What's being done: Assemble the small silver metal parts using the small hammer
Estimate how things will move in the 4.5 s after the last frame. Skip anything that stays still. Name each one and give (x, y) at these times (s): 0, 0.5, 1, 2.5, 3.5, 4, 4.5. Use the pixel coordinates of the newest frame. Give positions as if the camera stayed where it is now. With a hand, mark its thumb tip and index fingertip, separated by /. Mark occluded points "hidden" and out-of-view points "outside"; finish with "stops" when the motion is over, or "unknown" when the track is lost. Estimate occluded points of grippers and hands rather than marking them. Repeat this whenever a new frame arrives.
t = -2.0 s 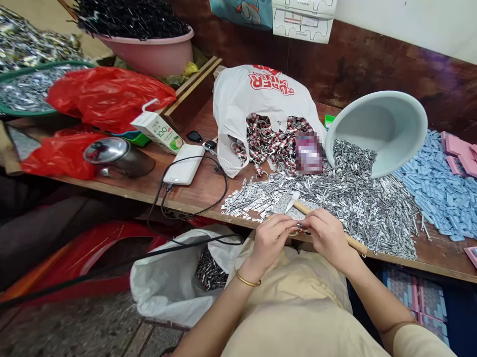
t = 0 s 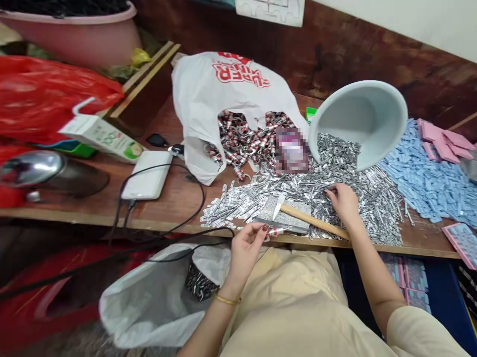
small hammer with wooden handle: (312, 220) (312, 220) (312, 220) (312, 220) (301, 240) stops
red-and-white metal keychain assembly: (274, 232) (260, 232) (258, 234) (255, 227) (258, 229) (258, 228) hidden
small silver metal part: (326, 189) (323, 202) (277, 223) hidden hidden hidden hidden
left hand: (269, 228)/(266, 230) (256, 227)/(254, 228) (257, 229)/(253, 230) (250, 227)/(249, 228) stops
right hand: (328, 188)/(329, 192) (324, 196)/(324, 196) (283, 221)/(280, 224) (251, 219)/(258, 222) (295, 233)/(276, 223) (296, 234)/(276, 223) (293, 232)/(274, 220)

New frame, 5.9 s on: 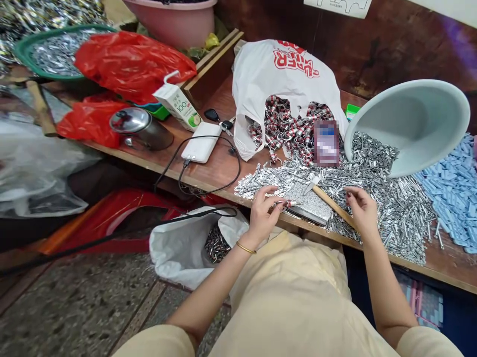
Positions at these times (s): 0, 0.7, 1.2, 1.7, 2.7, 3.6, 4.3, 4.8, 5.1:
red-and-white metal keychain assembly: (283, 203) (285, 206) (287, 206) (288, 217) (274, 213) (278, 208) stops
small silver metal part: (345, 189) (288, 201) hidden hidden hidden hidden hidden hidden hidden
small silver metal part: hidden hidden hidden hidden (356, 195) (278, 199) hidden hidden hidden
left hand: (282, 203)/(285, 203) (280, 206)/(282, 207) (280, 204)/(286, 203) (280, 219)/(289, 221) (277, 208)/(274, 210) (274, 201)/(273, 205) stops
right hand: (347, 196)/(342, 191) (290, 200)/(284, 205) (291, 206)/(287, 204) (293, 218)/(288, 217) (357, 193)/(357, 198) (280, 199)/(282, 203) (279, 201)/(275, 203) stops

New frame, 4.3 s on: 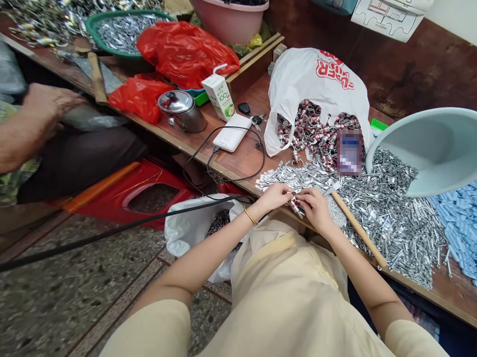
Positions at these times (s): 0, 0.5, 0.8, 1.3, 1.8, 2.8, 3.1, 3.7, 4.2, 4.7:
small hammer with wooden handle: (358, 227) (358, 227) (358, 227) (358, 227) (358, 227) (358, 227) (358, 227) (357, 221) (345, 227) (344, 231)
right hand: (298, 198)/(293, 200) (298, 194)/(296, 198) (295, 196)/(295, 199) (297, 198)/(296, 200) (297, 199)/(295, 200) (301, 199)/(299, 199) (301, 199)/(300, 199) (352, 224)/(344, 207) (339, 230)/(323, 209) (338, 232)/(323, 211)

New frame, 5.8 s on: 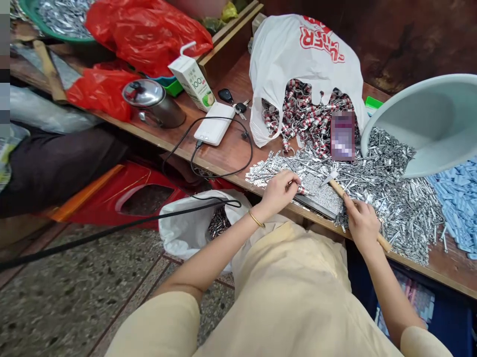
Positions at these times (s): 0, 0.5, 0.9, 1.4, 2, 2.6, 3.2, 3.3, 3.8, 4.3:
red-and-white metal keychain assembly: (300, 189) (307, 195) (311, 195) (303, 194) (307, 194) stops
small silver metal part: hidden (366, 194) (371, 190) (307, 194) hidden hidden (331, 166) (325, 168) (308, 188) hidden
left hand: (291, 184)/(297, 186) (302, 195)/(304, 190) (308, 195)/(310, 192) (301, 190)/(299, 192) (303, 193)/(302, 195) (302, 188)/(302, 191) (302, 188)/(302, 191) (302, 189)/(302, 192) (301, 189)/(300, 191) (303, 190)/(305, 190)
right hand: (355, 210)/(346, 197) (368, 192)/(366, 195) (370, 193)/(365, 191) (311, 193)/(305, 196) (345, 156)/(337, 157) (343, 157)/(334, 159) (340, 166)/(330, 165) (333, 174)/(320, 172) (312, 187)/(306, 191) (313, 187)/(305, 190)

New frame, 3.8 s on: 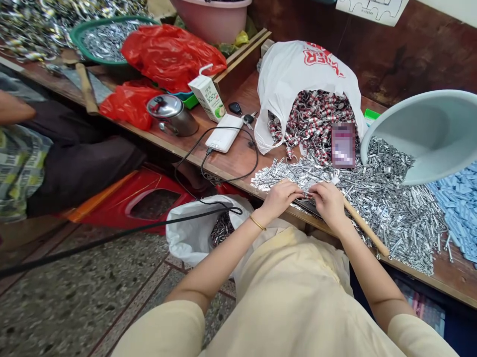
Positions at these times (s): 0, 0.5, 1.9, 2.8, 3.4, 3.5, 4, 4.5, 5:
red-and-white metal keychain assembly: (306, 195) (309, 195) (310, 211) (303, 209) (293, 199) stops
small silver metal part: hidden hidden hidden (365, 199) (300, 193) (295, 191) hidden hidden hidden
left hand: (303, 194)/(302, 195) (305, 194)/(307, 194) (305, 212)/(312, 215) (303, 204)/(299, 205) (293, 195)/(289, 196) stops
right hand: (313, 192)/(308, 195) (315, 192)/(307, 195) (317, 214)/(311, 209) (367, 196)/(367, 201) (306, 193)/(304, 197) (297, 193)/(296, 197) stops

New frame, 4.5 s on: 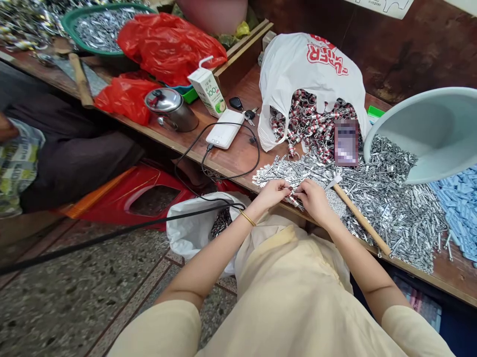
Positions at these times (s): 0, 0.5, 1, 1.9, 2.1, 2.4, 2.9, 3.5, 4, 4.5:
small hammer with wooden handle: (360, 217) (360, 217) (365, 213) (346, 221) (342, 225) (349, 221) (342, 221) (355, 214) stops
red-and-white metal keychain assembly: (294, 197) (295, 197) (295, 197) (295, 199) (294, 199) (295, 199) (294, 200) (300, 190) hidden hidden
left hand: (290, 193)/(289, 195) (292, 194)/(291, 194) (292, 193)/(290, 194) (292, 194)/(291, 195) (291, 195)/(291, 195) (289, 194)/(294, 197) (290, 194)/(294, 197) (293, 189)/(298, 189) unknown
right hand: (298, 192)/(297, 197) (298, 189)/(296, 194) (355, 207)/(353, 204) (333, 219)/(317, 200) (332, 221)/(316, 202) (335, 217)/(321, 198) (332, 217)/(317, 199) (357, 209)/(351, 196) (371, 198)/(369, 198) (376, 199)/(372, 200)

